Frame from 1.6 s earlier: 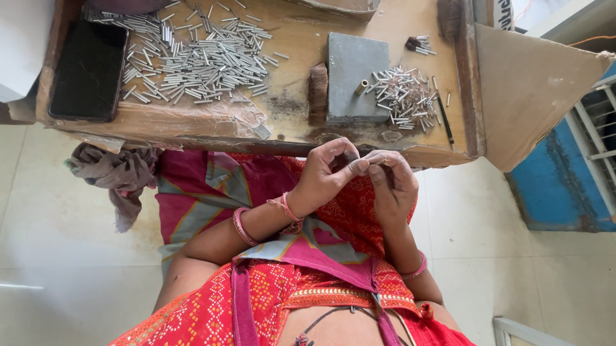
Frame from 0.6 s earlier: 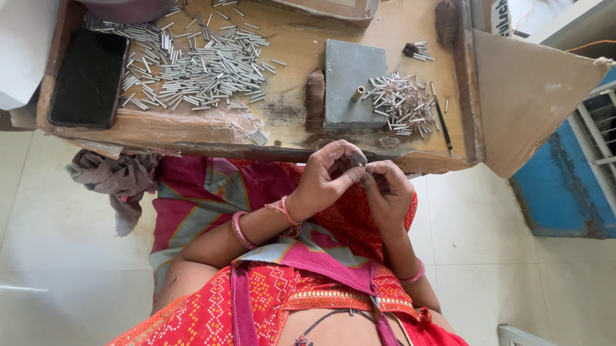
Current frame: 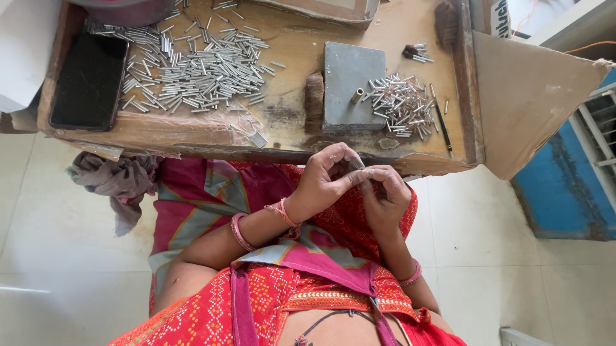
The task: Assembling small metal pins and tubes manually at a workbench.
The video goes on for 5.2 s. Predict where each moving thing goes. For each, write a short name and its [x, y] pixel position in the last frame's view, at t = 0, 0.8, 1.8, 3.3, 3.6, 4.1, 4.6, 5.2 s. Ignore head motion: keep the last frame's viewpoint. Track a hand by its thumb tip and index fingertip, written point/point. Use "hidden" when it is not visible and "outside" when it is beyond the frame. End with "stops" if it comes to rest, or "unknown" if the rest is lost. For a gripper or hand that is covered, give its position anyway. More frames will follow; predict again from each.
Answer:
small silver metal tube: [365, 170] [365, 172] [367, 174] [369, 183] [377, 177] [378, 170] [374, 168] [373, 169]
left hand: [365, 176]/[359, 168] [361, 171]/[359, 168] [362, 182]/[361, 177] [366, 194]/[362, 194] [369, 189]/[365, 190] [373, 179]/[370, 181] [370, 171]/[366, 174] [369, 169]/[367, 170]
right hand: [361, 177]/[366, 175] [361, 179]/[364, 175] [371, 177]/[372, 173] [377, 179]/[377, 178] [386, 172]/[380, 168] [383, 167]/[379, 165] [375, 166]/[372, 165] [375, 174]/[370, 175]

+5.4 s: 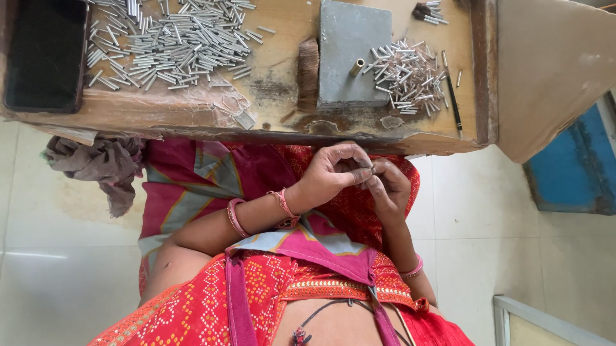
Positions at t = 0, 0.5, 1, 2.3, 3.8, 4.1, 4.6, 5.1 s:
small silver metal tube: [372, 171] [374, 177] [369, 176] [367, 173] [370, 174] [371, 172] [335, 158] hidden
left hand: [367, 172]/[367, 170] [368, 177]/[371, 170] [365, 170]/[367, 165] [298, 122]/[291, 121] [279, 122]/[292, 99] [294, 121]/[290, 107] [262, 109]/[281, 95] [281, 107]/[277, 100]
right hand: [374, 175]/[370, 172] [372, 181]/[369, 181] [373, 183]/[373, 184] [370, 180]/[369, 184] [373, 180]/[374, 182] [372, 178]/[374, 180] [342, 163]/[343, 161] [301, 145]/[301, 138]

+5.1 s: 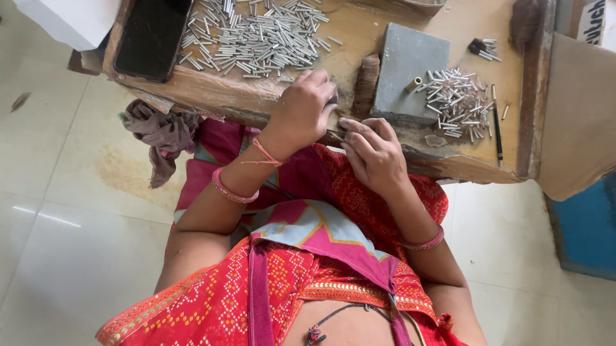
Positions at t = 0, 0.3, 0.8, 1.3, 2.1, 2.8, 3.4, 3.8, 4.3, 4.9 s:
small silver metal tube: hidden hidden hidden hidden [402, 134] [397, 136] [400, 150] [398, 160] [404, 171] [404, 145]
left hand: [332, 110]/[330, 103] [320, 89]/[321, 79] [317, 94]/[337, 98] [316, 111]/[331, 102] [357, 107]/[362, 95] [380, 103]/[384, 85] [391, 149]/[389, 140] [393, 161]/[394, 154] [402, 172]/[391, 167] [400, 147]/[392, 149]
right hand: [344, 145]/[347, 138] [345, 143]/[348, 137] [349, 143]/[352, 137] [352, 142]/[356, 136] [403, 138]/[400, 140] [400, 139]/[398, 141] [406, 153]/[419, 137] [400, 164]/[410, 159] [408, 171]/[417, 170] [404, 149]/[410, 146]

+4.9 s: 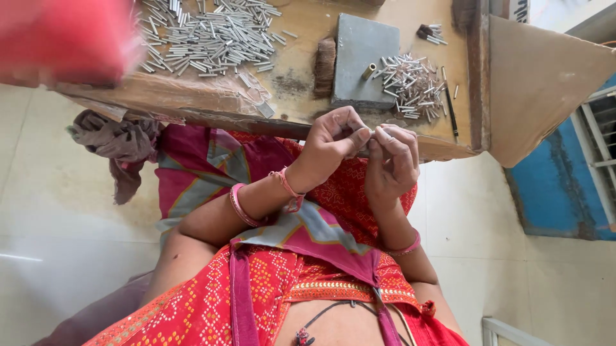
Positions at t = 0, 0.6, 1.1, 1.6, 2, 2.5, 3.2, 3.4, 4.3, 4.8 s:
shallow red cardboard box: [60, 34] [60, 34] outside outside outside outside stops
small tuft of brown bristles: hidden hidden hidden hidden hidden hidden hidden hidden [335, 77] [334, 128]
left hand: [369, 135]/[361, 138] [337, 53]/[340, 28] outside outside outside [360, 45]/[358, 26] [331, 22]/[344, 26] [327, 15]/[336, 18] [325, 83]/[324, 74] [314, 87]/[317, 43]
right hand: [373, 136]/[378, 133] [422, 86]/[429, 76] [432, 15]/outside outside [469, 89]/[472, 81] [434, 145]/[438, 138] [334, 93]/[334, 82] [335, 88]/[337, 77] [349, 78]/[352, 76] [339, 134]/[340, 122]

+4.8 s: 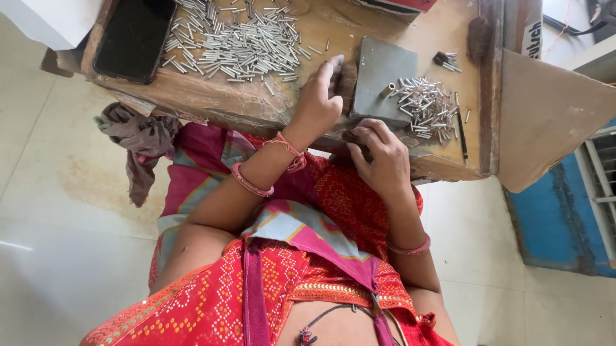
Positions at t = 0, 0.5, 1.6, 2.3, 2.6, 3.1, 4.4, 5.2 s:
small silver metal tube: hidden hidden hidden hidden [387, 144] [386, 158] [394, 161] [400, 171]
small tuft of brown bristles: [349, 136] [369, 139] [370, 140] [378, 141] [386, 141] hidden [397, 160] [402, 171]
left hand: [333, 96]/[340, 57] [353, 142]/[373, 128] [308, 59]/[314, 43] [331, 98]/[335, 90] [377, 144]/[385, 139] [386, 165]/[396, 151] [389, 166]/[383, 159] [397, 173]/[386, 168]
right hand: [353, 142]/[356, 131] [373, 145]/[374, 141] [375, 137]/[378, 135] [382, 137]/[385, 136] [394, 144]/[391, 142] [397, 157]/[392, 152] [399, 165]/[404, 154] [401, 173]/[410, 166]

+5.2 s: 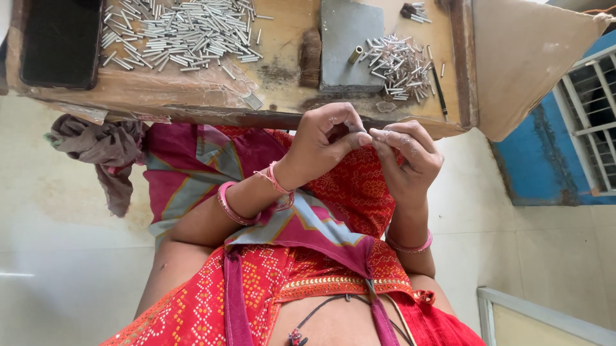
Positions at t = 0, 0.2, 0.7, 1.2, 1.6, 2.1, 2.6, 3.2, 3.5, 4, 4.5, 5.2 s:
small silver metal tube: [371, 136] [371, 139] [374, 148] [372, 155] [374, 153] [367, 124] [362, 70] hidden hidden hidden hidden hidden
small tuft of brown bristles: hidden hidden hidden hidden hidden hidden hidden hidden [313, 70] [338, 91] [345, 103] [360, 106]
left hand: [368, 139]/[355, 135] [367, 140]/[355, 133] [372, 149]/[358, 143] [367, 155]/[357, 154] [371, 155]/[355, 151] [362, 123]/[353, 113] [328, 24]/[320, 21] [305, 62]/[306, 52] [307, 73]/[304, 64] [337, 99]/[341, 82] [344, 104]/[340, 103] [267, 12]/[268, 1]
right hand: [372, 138]/[379, 129] [373, 137]/[380, 135] [372, 148]/[381, 147] [368, 157]/[379, 155] [372, 158]/[381, 153] [368, 129]/[369, 124] [364, 77]/[364, 72] [315, 77]/[315, 69] [318, 72]/[319, 66] [352, 93]/[349, 89] [341, 115]/[350, 101] [365, 99]/[366, 100]

